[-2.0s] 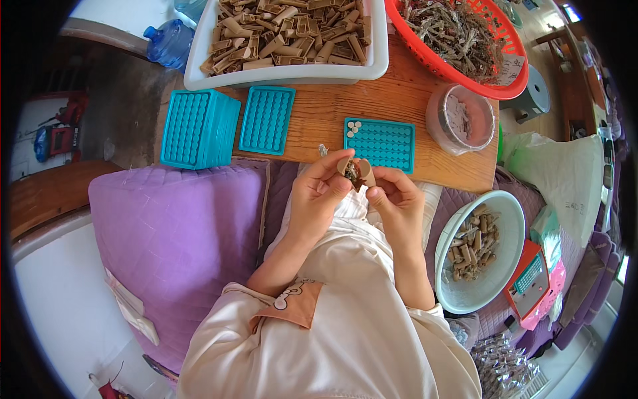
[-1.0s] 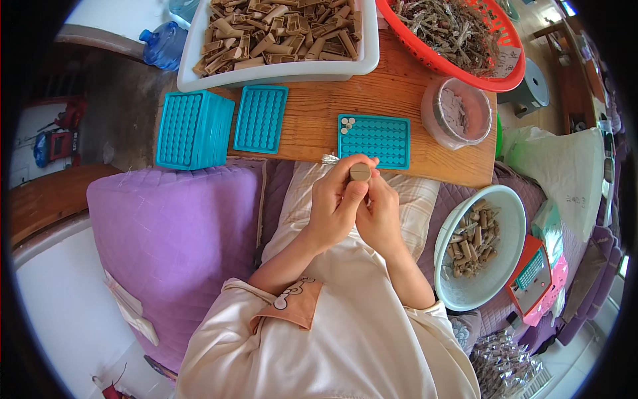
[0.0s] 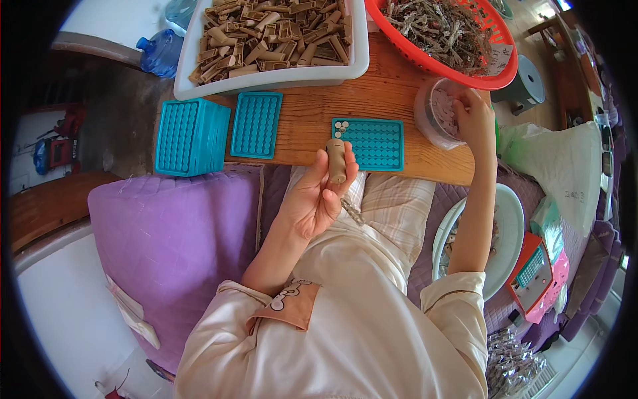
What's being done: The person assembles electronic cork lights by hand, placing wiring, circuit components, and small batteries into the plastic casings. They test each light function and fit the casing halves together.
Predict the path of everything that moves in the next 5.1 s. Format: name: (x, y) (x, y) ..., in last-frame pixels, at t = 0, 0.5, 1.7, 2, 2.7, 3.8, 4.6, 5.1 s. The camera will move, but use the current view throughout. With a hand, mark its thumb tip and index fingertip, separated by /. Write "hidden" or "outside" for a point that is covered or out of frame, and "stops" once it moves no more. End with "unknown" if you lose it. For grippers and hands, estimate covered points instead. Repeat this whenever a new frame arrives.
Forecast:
tan cork light with wire: (336, 162) (362, 192) (369, 200) (366, 198) (391, 199) hidden hidden hidden
small white plastic pull tab: (458, 101) (376, 183) (368, 187) (362, 185) (375, 205) hidden hidden hidden
left hand: (313, 152)/(344, 143) (347, 180)/(372, 171) (366, 193)/(377, 180) (359, 189)/(373, 179) (399, 213)/(387, 186) outside unknown
right hand: (458, 102)/(457, 99) (384, 179)/(386, 175) (384, 187)/(387, 189) (382, 183)/(385, 188) (381, 210)/(392, 190) (411, 118)/(410, 103) (321, 29)/(317, 23) (456, 17)/(456, 17)

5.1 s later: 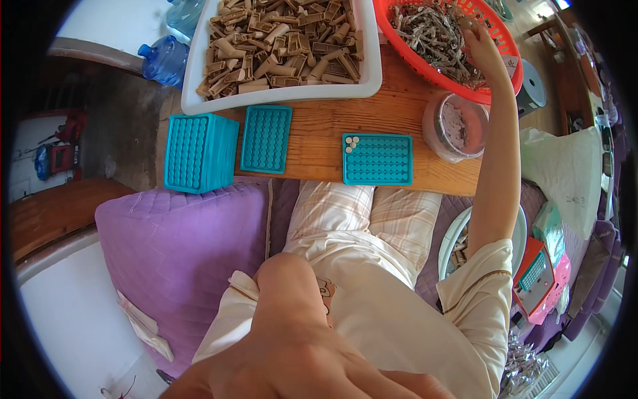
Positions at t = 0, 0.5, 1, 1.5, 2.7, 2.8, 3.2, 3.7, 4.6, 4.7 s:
tan cork casing base half: (467, 25) (457, 34) (445, 39) (494, 29) (428, 195) (421, 196) (396, 184) (368, 191) (379, 193) (375, 188)
LED wire bundle with circuit board: hidden hidden hidden (495, 42) (393, 219) (397, 216) (391, 201) (369, 230) (375, 221) (369, 232)
right hand: (467, 31)/(467, 30) (457, 35)/(453, 36) (450, 41)/(449, 47) (505, 40)/(491, 29) (419, 213)/(430, 199) (417, 211)/(432, 196) (399, 204)/(411, 194) (378, 215)/(384, 202) (382, 204)/(395, 194) (380, 205)/(395, 188)

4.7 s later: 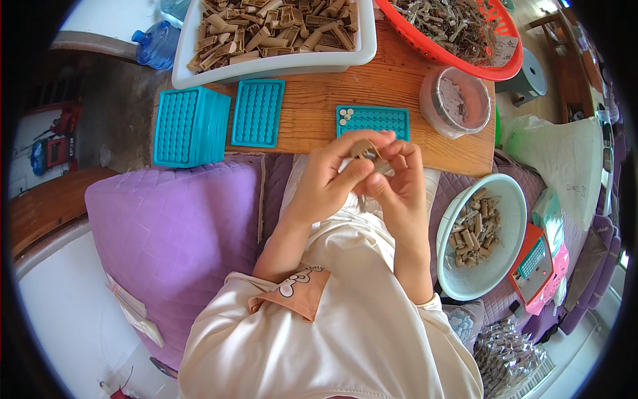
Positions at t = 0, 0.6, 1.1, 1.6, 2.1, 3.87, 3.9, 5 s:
tan cork casing base half: (367, 154) (340, 146) (339, 149) (290, 145) (307, 149) (324, 151) (324, 151) (315, 142)
LED wire bundle with circuit board: (362, 201) (354, 169) (311, 137) (314, 171) hidden hidden hidden (331, 165)
left hand: (376, 167)/(382, 140) (329, 139)/(339, 117) (347, 155)/(344, 129) (285, 143)/(289, 117) (306, 146)/(308, 125) (329, 153)/(334, 138) (330, 154)/(334, 140) (306, 130)/(328, 140)
right hand: (372, 172)/(388, 155) (364, 166)/(376, 146) (343, 159)/(358, 127) (364, 119)/(370, 106) (358, 115)/(357, 108) (338, 151)/(338, 144) (338, 151)/(338, 144) (350, 120)/(352, 110)

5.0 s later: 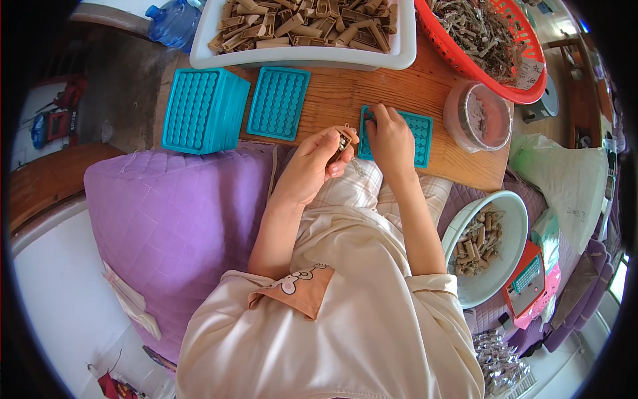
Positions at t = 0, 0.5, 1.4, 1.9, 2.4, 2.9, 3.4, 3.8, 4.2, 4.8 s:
tan cork casing base half: (342, 143) (344, 143) (368, 146) (374, 159) (378, 157) (379, 155) (384, 163) (382, 168) (369, 159) (335, 129)
LED wire bundle with circuit board: (357, 168) hidden hidden (345, 148) (345, 146) (341, 147) (336, 146) (328, 144) (327, 143) hidden
silver button battery: hidden (383, 127) (373, 149) (385, 155) (385, 157) (392, 158) (392, 163) hidden hidden hidden
left hand: (335, 129)/(355, 141) (339, 127)/(360, 134) (365, 139)/(380, 141) (371, 147)/(388, 145) (379, 161)/(389, 147) (378, 159)/(390, 149) (385, 171)/(390, 152) (380, 175)/(385, 157) (371, 168)/(381, 155) (335, 122)/(345, 110)
right hand: (373, 121)/(376, 112) (384, 130)/(387, 120) (377, 159)/(381, 153) (392, 160)/(398, 155) (392, 164)/(396, 158) (400, 163)/(406, 154) (401, 168)/(406, 165) (395, 170)/(398, 161) (380, 162)/(370, 133) (288, 18)/(281, 8)

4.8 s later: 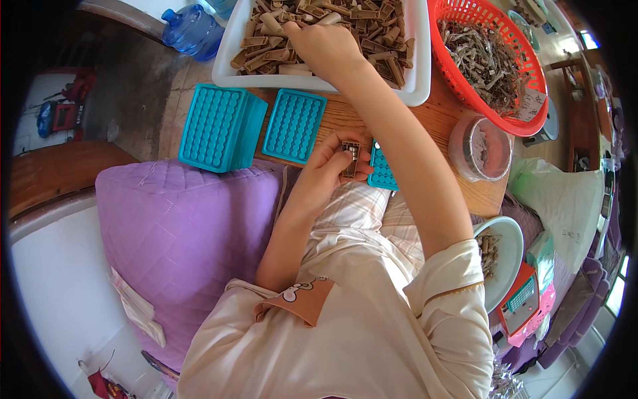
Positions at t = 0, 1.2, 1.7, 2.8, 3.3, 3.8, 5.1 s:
tan cork casing base half: (349, 159) (372, 177) (392, 190) (358, 171) (344, 164) (360, 171) (373, 195)
LED wire bundle with circuit board: hidden hidden hidden hidden (371, 182) (362, 211) (378, 235)
tan cork casing cover half: hidden (394, 170) (410, 189) (365, 173) (347, 164) (362, 171) (375, 195)
small white plastic pull tab: hidden hidden hidden hidden hidden (490, 139) (381, 179)
left hand: (350, 153)/(360, 141) (366, 184)/(372, 148) (394, 210)/(393, 170) (372, 188)/(377, 158) (329, 164)/(349, 142) (338, 157)/(364, 152) (362, 175)/(385, 178)
right hand: (309, 44)/(303, 33) (397, 188)/(402, 163) (398, 209)/(412, 184) (397, 195)/(397, 175) (476, 136)/(479, 136) (493, 137)/(490, 135) (386, 181)/(388, 178)

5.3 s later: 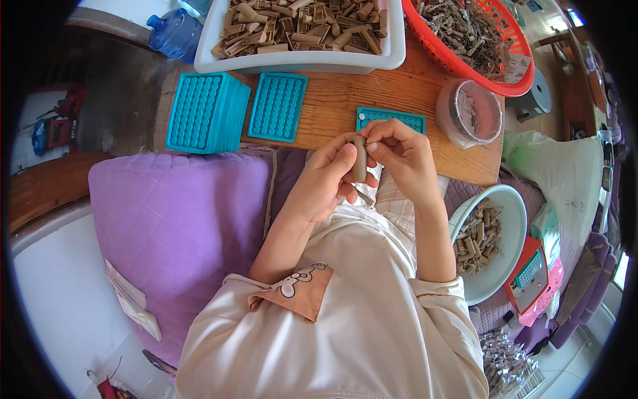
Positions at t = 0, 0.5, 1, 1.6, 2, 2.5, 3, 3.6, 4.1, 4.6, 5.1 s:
tan cork casing base half: (357, 159) (341, 149) (307, 161) (285, 147) (304, 152) (356, 173) (360, 186) (384, 192) (474, 232) (473, 261) hidden
LED wire bundle with circuit board: (365, 199) (367, 191) (342, 212) (325, 191) (346, 201) (385, 181) (388, 203) (404, 209) hidden hidden hidden
tan cork casing cover half: (359, 159) (343, 150) (309, 161) (287, 147) (306, 152) (357, 173) (362, 187) (386, 192) (476, 232) hidden hidden
silver LED wire bundle: hidden hidden hidden (383, 180) (383, 180) (414, 188) (426, 191) (478, 182) (543, 305) (532, 276) (440, 152)
small white plastic pull tab: (363, 143) (343, 133) (293, 157) (321, 170) (337, 177) (354, 186) (351, 197) (374, 199) (468, 240) hidden hidden
left hand: (347, 138)/(367, 141) (327, 126)/(363, 123) (274, 147)/(321, 148) (256, 146)/(286, 137) (275, 158)/(304, 148) (389, 199)/(371, 174) (394, 197)/(391, 183) (410, 208)/(411, 190) (476, 244)/(483, 227) (485, 249)/(494, 234) (383, 164)/(382, 124)
right hand: (370, 145)/(372, 143) (391, 154)/(386, 133) (360, 209)/(358, 182) (392, 197)/(398, 189) (382, 197)/(380, 164) (408, 197)/(419, 195) (424, 200)/(434, 201) (465, 211)/(478, 211) (530, 325)/(533, 314) (531, 295)/(541, 276) (443, 192)/(452, 176)

